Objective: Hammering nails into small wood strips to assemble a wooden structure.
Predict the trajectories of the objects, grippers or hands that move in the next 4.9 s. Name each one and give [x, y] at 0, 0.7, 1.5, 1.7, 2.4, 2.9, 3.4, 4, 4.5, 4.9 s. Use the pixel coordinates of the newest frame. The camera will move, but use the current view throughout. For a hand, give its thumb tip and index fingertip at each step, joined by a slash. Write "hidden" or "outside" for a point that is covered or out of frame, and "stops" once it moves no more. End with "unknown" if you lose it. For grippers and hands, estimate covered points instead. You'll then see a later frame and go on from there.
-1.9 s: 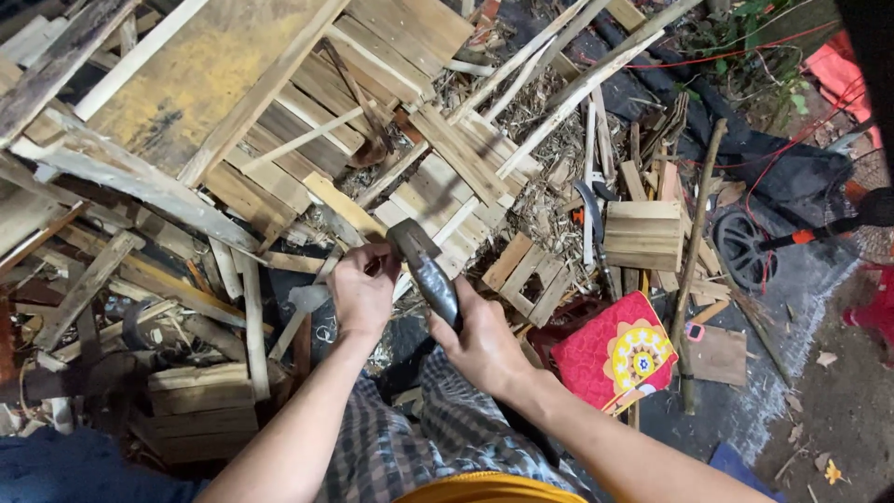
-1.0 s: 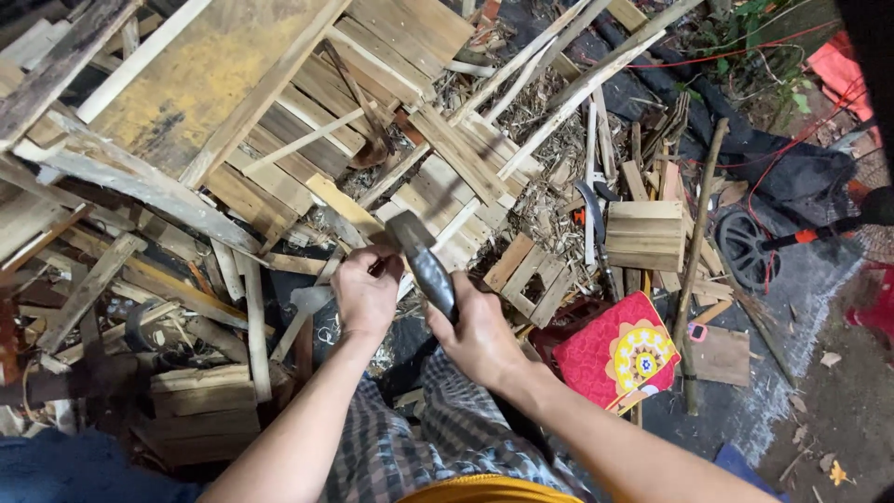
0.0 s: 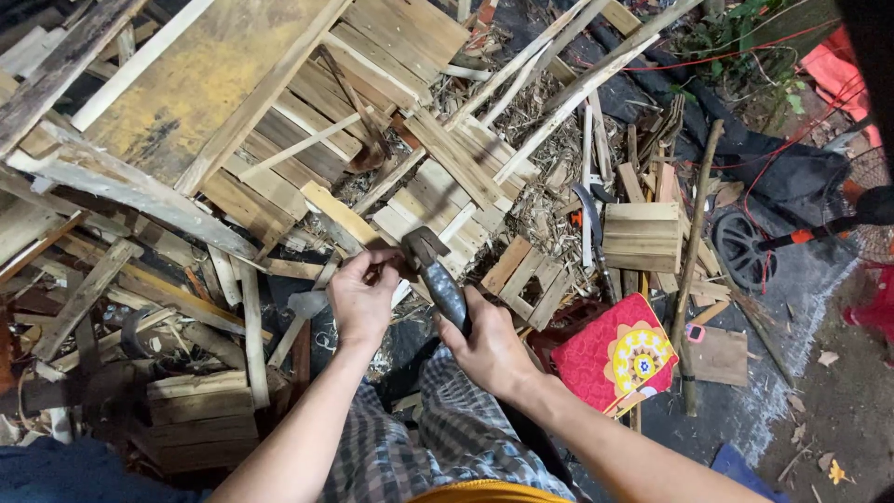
left hand: [392, 264]/[394, 251] [397, 264]/[395, 254] [394, 261]/[395, 259] [397, 262]/[397, 260] [401, 262]/[400, 267] [403, 260]/[401, 263] [401, 256]/[401, 261] [402, 261]/[401, 263] [400, 261]/[396, 257] [396, 259]/[399, 250]
right hand: [439, 323]/[454, 320] [442, 321]/[456, 316] [441, 318]/[453, 310] [435, 317]/[445, 308] [437, 320]/[446, 304] [439, 315]/[448, 300] [432, 317]/[445, 309] [435, 319]/[446, 313] [441, 314]/[452, 312] [443, 318]/[455, 317]

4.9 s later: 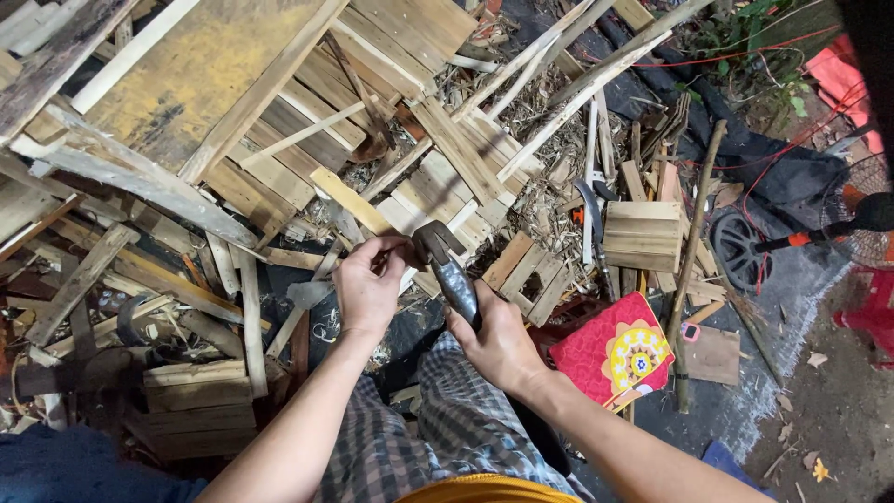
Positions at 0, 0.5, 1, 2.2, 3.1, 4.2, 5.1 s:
claw hammer: [454, 282] [451, 279] [444, 275] [456, 274] [442, 296] [422, 313] [456, 289]
left hand: [403, 252]/[405, 244] [384, 237]/[377, 233] [388, 237]/[387, 245] [393, 234]/[391, 239] [388, 221]/[393, 226] [393, 221]/[371, 223] [371, 205]/[356, 208]
right hand: [449, 313]/[461, 313] [447, 311]/[459, 309] [436, 310]/[448, 305] [445, 305]/[459, 303] [439, 333]/[445, 326] [421, 353]/[430, 341] [441, 322]/[456, 323]

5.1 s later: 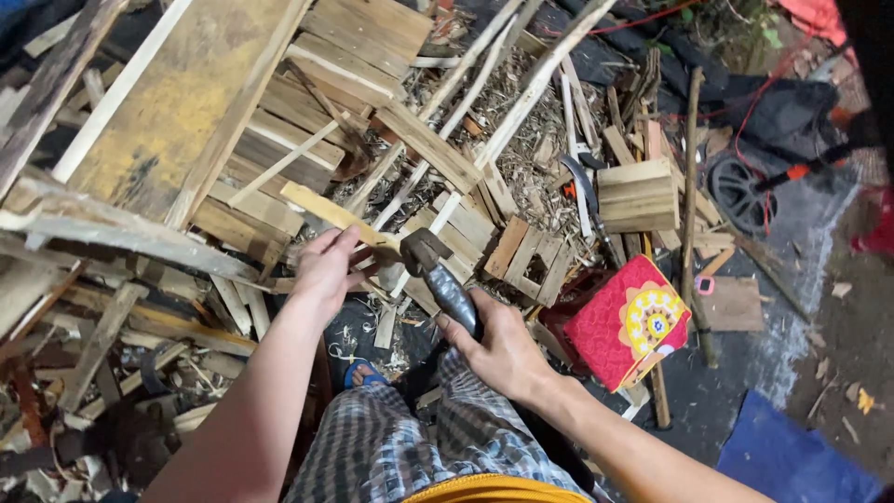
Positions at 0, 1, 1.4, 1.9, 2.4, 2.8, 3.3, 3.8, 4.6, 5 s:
claw hammer: [447, 291] [434, 269] [436, 265] [439, 264] [446, 289] [435, 277] [437, 266] [427, 277] [414, 256] [409, 232]
left hand: [354, 224]/[342, 228] [377, 236]/[374, 234] [376, 237]/[371, 243] [375, 233]/[372, 238] [379, 235]/[376, 240] [382, 236]/[379, 240] [381, 234]/[379, 238] [379, 231]/[376, 234] [379, 233]/[376, 241] [379, 236]/[373, 245]
right hand: [438, 325]/[454, 324] [430, 295]/[448, 309] [423, 291]/[441, 294] [419, 296]/[435, 289] [442, 317]/[459, 316] [432, 305]/[450, 313] [427, 296]/[446, 295] [425, 307]/[443, 307] [414, 285]/[441, 291] [400, 266]/[425, 267]

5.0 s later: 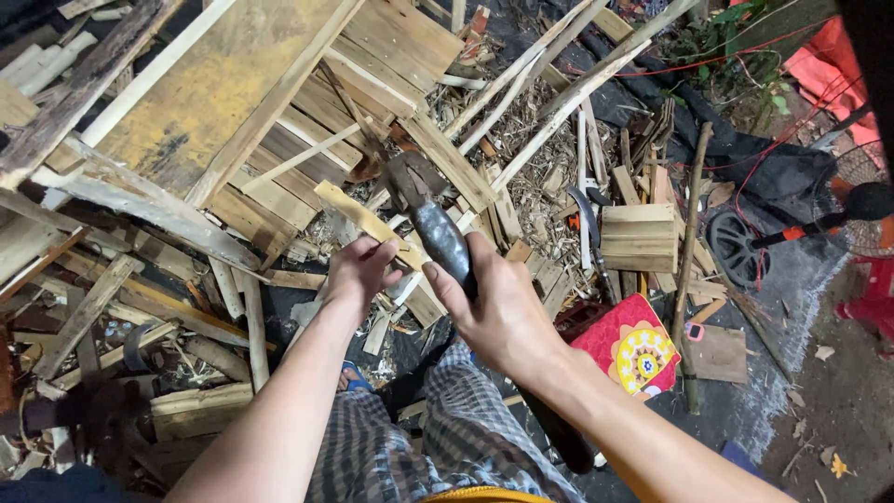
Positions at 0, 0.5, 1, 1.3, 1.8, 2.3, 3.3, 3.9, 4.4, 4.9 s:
claw hammer: [440, 238] [460, 245] [462, 270] [442, 278] [464, 279] [455, 276] [469, 281] [457, 265] [459, 263] [453, 267]
right hand: [429, 269]/[450, 273] [441, 276]/[459, 271] [447, 300]/[465, 301] [439, 310]/[455, 309] [447, 303]/[461, 306] [437, 300]/[454, 303] [457, 301]/[466, 310] [444, 285]/[452, 292] [448, 285]/[463, 292] [445, 290]/[457, 298]

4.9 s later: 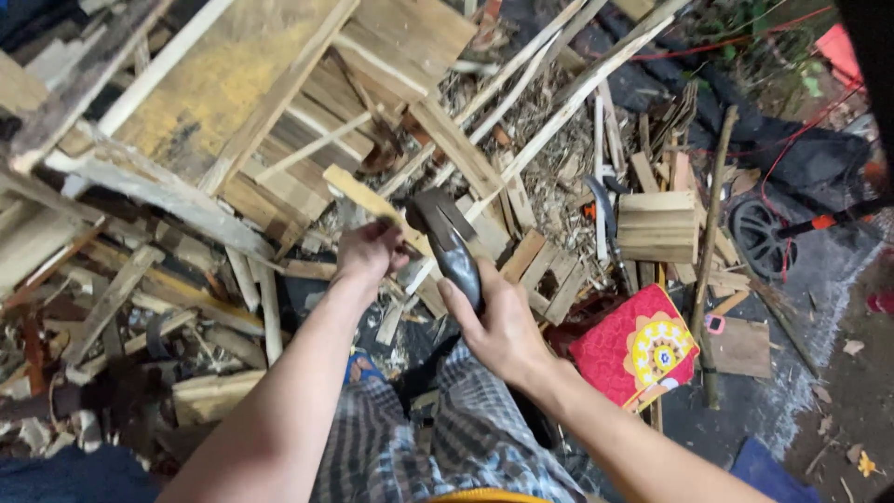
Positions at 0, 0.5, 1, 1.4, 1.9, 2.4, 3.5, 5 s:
claw hammer: [455, 261] [475, 297] [447, 284] [480, 306] [482, 312] [483, 315] [459, 281] [496, 268]
left hand: [401, 227]/[400, 232] [404, 231]/[399, 238] [395, 246]/[403, 243] [398, 244]/[399, 243] [398, 244]/[402, 245] [402, 238]/[402, 243] [399, 222]/[392, 228] [399, 217]/[393, 224]
right hand: [447, 284]/[460, 292] [478, 326]/[491, 322] [448, 312]/[463, 318] [474, 333]/[479, 330] [473, 337]/[481, 336] [468, 336]/[488, 346] [450, 303]/[469, 313] [515, 271]/[536, 263]

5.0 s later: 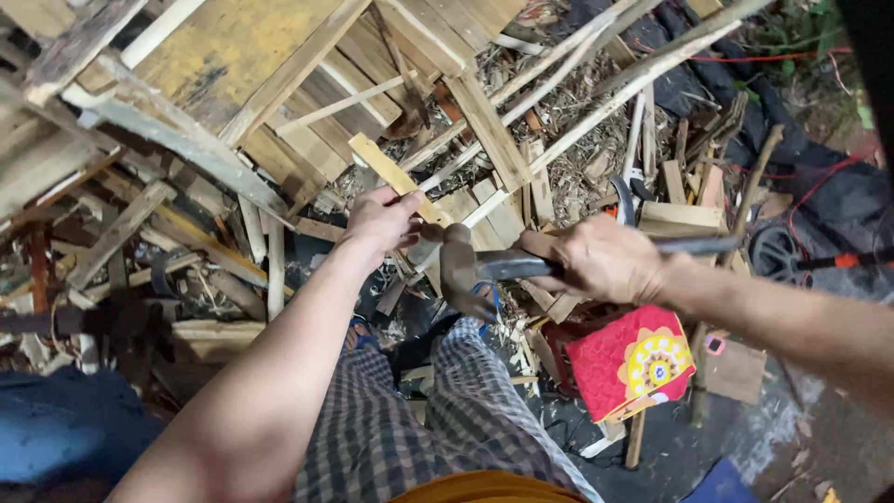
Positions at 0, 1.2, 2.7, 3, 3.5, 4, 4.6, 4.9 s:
claw hammer: [510, 264] [514, 307] [482, 254] [470, 262] [478, 234] [501, 271] [506, 325] [503, 328]
left hand: [418, 191]/[410, 197] [413, 201]/[404, 203] [405, 187]/[400, 190] [413, 189]/[409, 191] [409, 183]/[405, 190] [422, 191]/[412, 190] [419, 216]/[418, 214] [420, 223]/[416, 216]
right hand: [529, 272]/[553, 267] [545, 332]/[552, 316] [461, 275]/[478, 262] [457, 288]/[475, 283] [460, 268]/[479, 258] [484, 303]/[499, 296] [502, 364]/[507, 353] [498, 365]/[503, 355]

